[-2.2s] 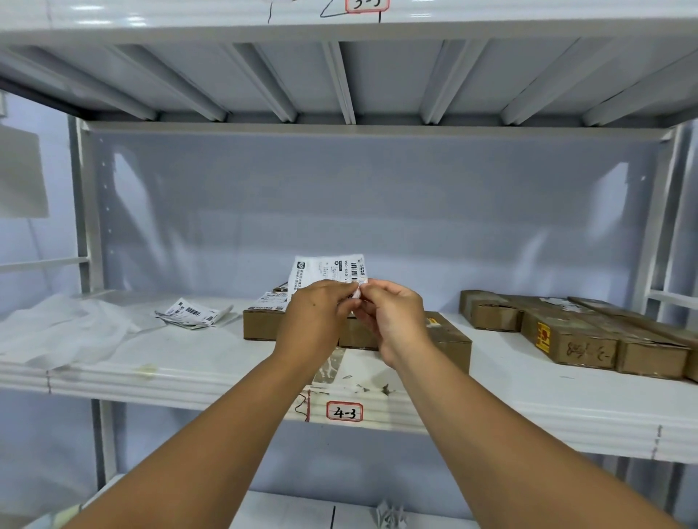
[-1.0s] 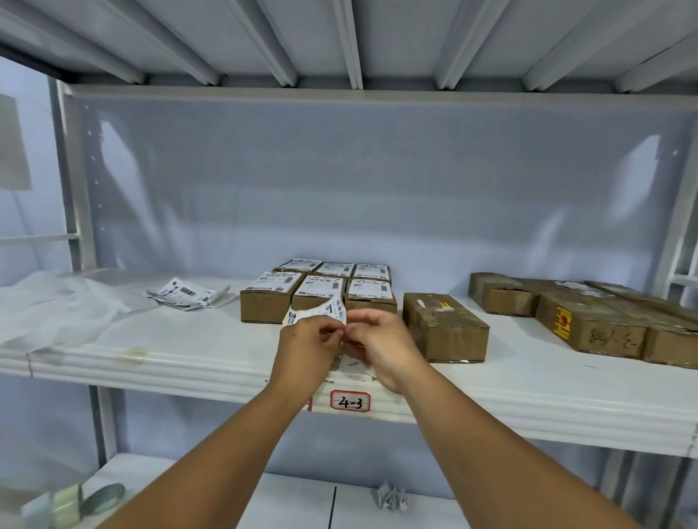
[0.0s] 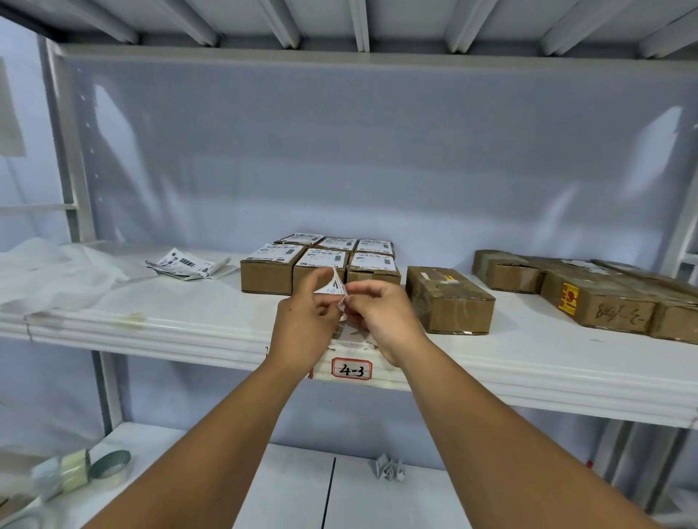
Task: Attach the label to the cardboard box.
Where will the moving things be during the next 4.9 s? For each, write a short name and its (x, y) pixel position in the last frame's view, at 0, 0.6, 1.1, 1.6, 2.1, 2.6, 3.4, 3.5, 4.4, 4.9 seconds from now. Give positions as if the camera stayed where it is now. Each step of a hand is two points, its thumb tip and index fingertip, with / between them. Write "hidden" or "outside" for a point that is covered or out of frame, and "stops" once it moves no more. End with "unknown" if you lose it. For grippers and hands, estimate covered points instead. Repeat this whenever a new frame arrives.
left hand: (334, 305)/(333, 270) (330, 303)/(333, 274) (332, 303)/(335, 275) (331, 304)/(330, 267) (330, 303)/(331, 271) (331, 304)/(335, 273) (336, 309)/(330, 266) (337, 308)/(334, 266) (337, 298)/(333, 270) (339, 298)/(344, 288)

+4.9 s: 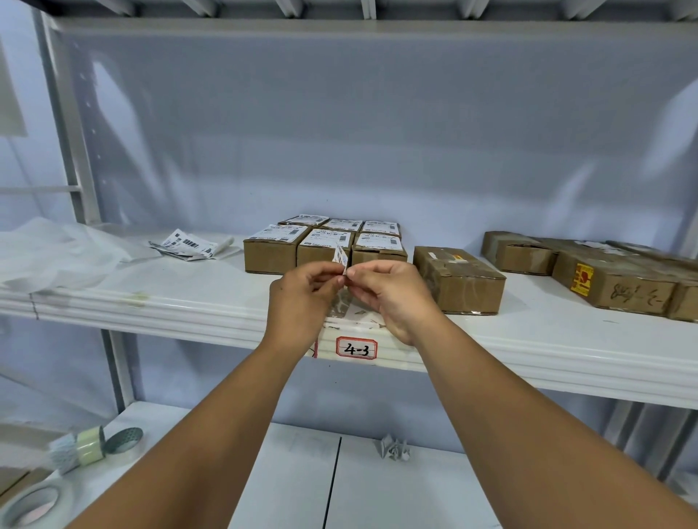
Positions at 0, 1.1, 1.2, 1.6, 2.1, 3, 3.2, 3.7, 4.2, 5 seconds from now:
left hand: (343, 276)/(349, 267) (342, 279)/(351, 283) (341, 280)/(350, 283) (345, 281)/(348, 285) (341, 276)/(347, 286) (341, 272)/(345, 283) (338, 276)/(345, 284) (333, 273)/(342, 283) (342, 258)/(341, 273) (340, 272)/(339, 281)
right hand: (345, 272)/(346, 274) (344, 280)/(344, 282) (345, 279)/(343, 283) (349, 281)/(343, 285) (349, 282)/(342, 286) (340, 272)/(340, 281) (339, 274)/(337, 286) (347, 271)/(341, 282) (349, 270)/(344, 281) (336, 263)/(325, 284)

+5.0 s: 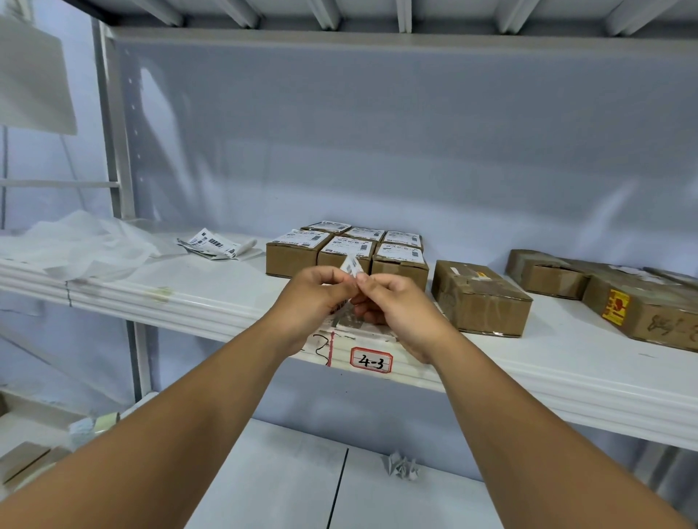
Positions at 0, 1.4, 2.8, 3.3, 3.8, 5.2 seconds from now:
white printed shipping label: (351, 267) (361, 283) (355, 291) (358, 289) (356, 286) (359, 301)
translucent label backing paper: hidden (376, 278) (361, 292) (373, 280) (369, 280) (372, 296)
left hand: (359, 282)/(358, 291) (353, 269)/(355, 276) (352, 274)/(343, 261) (352, 271)/(335, 260) (349, 269)/(329, 258) (373, 257)/(379, 280)
right hand: (356, 272)/(343, 292) (368, 291)/(362, 301) (357, 282)/(360, 297) (368, 280)/(380, 295) (366, 281)/(378, 293) (368, 270)/(378, 291)

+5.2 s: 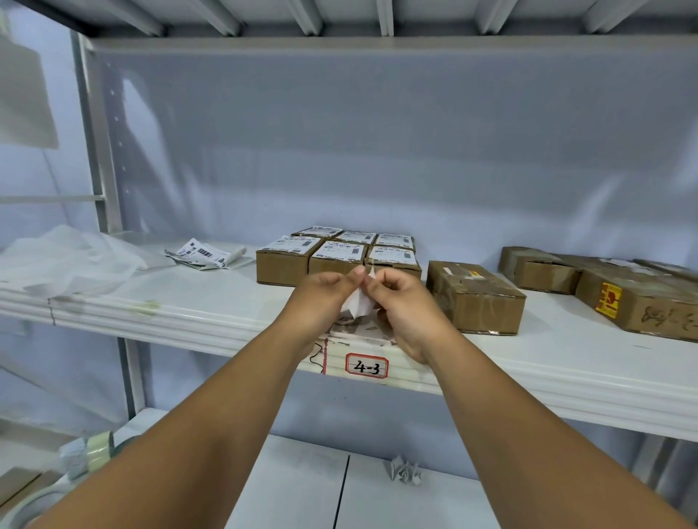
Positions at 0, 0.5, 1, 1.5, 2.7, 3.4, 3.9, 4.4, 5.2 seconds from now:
white printed shipping label: (352, 305) (355, 308) (354, 303) (344, 304) (348, 310) (347, 308) (345, 299) (345, 292) (337, 296)
left hand: (364, 261)/(371, 284) (366, 279)/(373, 291) (362, 277)/(371, 289) (358, 274)/(365, 287) (364, 275)/(366, 289) (357, 276)/(361, 283) (353, 270)/(357, 276) (346, 265)/(349, 271) (331, 271)/(340, 273)
right hand: (360, 274)/(370, 294) (362, 272)/(370, 289) (367, 274)/(376, 289) (367, 275)/(377, 287) (359, 283)/(364, 290) (359, 286)/(364, 286) (364, 281)/(370, 282) (368, 278)/(374, 278) (369, 285)/(368, 277)

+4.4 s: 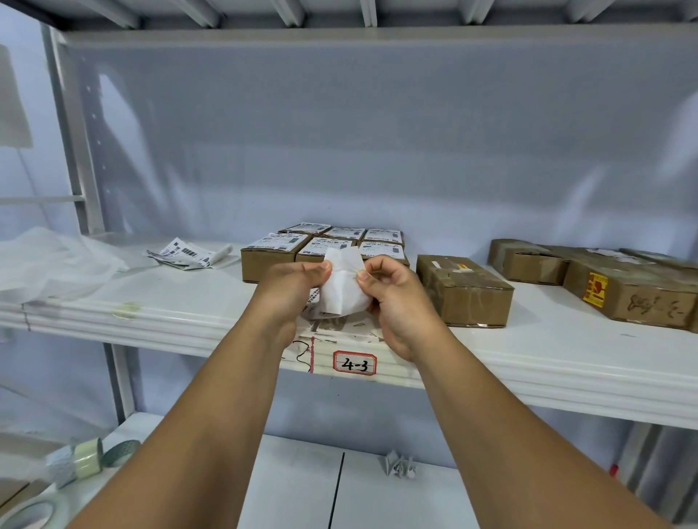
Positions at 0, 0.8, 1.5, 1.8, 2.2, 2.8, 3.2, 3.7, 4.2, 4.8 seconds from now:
white printed shipping label: (332, 289) (323, 293) (332, 296) (330, 296) (344, 305) stops
translucent label backing paper: (349, 284) (345, 288) (353, 292) (348, 292) (353, 301) (356, 301) (350, 300) (352, 301) (358, 303) (364, 302)
left hand: (331, 261)/(335, 267) (317, 267)/(326, 270) (335, 267)/(336, 263) (315, 235)/(337, 268) (346, 240)/(350, 271) (337, 265)/(349, 263) (333, 263)/(349, 262) (331, 263)/(343, 259) (333, 265)/(342, 261) (327, 259)/(334, 256)
right hand: (355, 274)/(360, 274) (356, 281)/(354, 272) (364, 272)/(370, 265) (365, 270)/(363, 267) (360, 272)/(355, 268) (359, 265)/(356, 261) (355, 264)/(352, 264) (353, 267)/(352, 267) (361, 270)/(360, 272) (370, 271)/(369, 276)

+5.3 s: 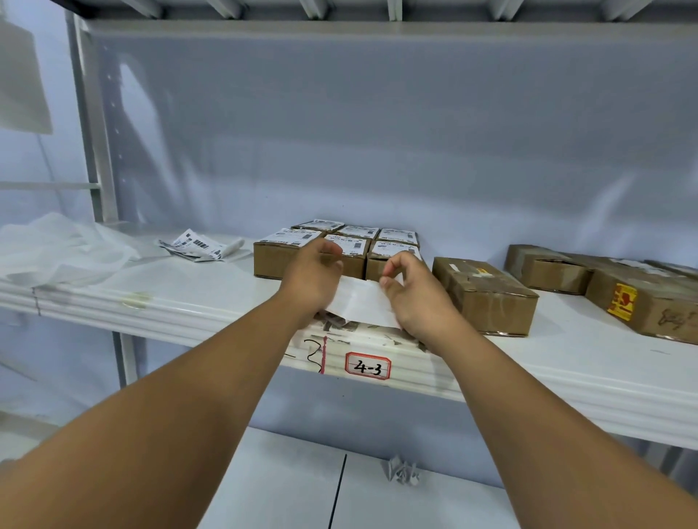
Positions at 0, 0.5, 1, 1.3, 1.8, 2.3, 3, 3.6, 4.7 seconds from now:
white printed shipping label: (344, 300) (334, 299) (309, 294) (297, 290) (296, 286) (296, 283) (230, 282) (207, 265) (120, 285)
translucent label backing paper: (374, 303) (369, 304) (366, 303) (364, 301) (365, 298) (367, 296) (377, 296) (350, 298) hidden
left hand: (338, 256)/(344, 251) (324, 254)/(330, 246) (292, 253)/(300, 252) (272, 249)/(279, 248) (267, 247)/(270, 241) (266, 245)/(266, 238) (200, 245)/(198, 235) (186, 243)/(189, 237) (65, 230)/(77, 227)
right hand: (382, 272)/(382, 277) (380, 275)/(379, 279) (382, 273)/(383, 280) (385, 271)/(384, 278) (393, 270)/(390, 275) (397, 268)/(395, 271) (403, 272)/(398, 273) (366, 267)/(369, 289) (157, 262)/(122, 251)

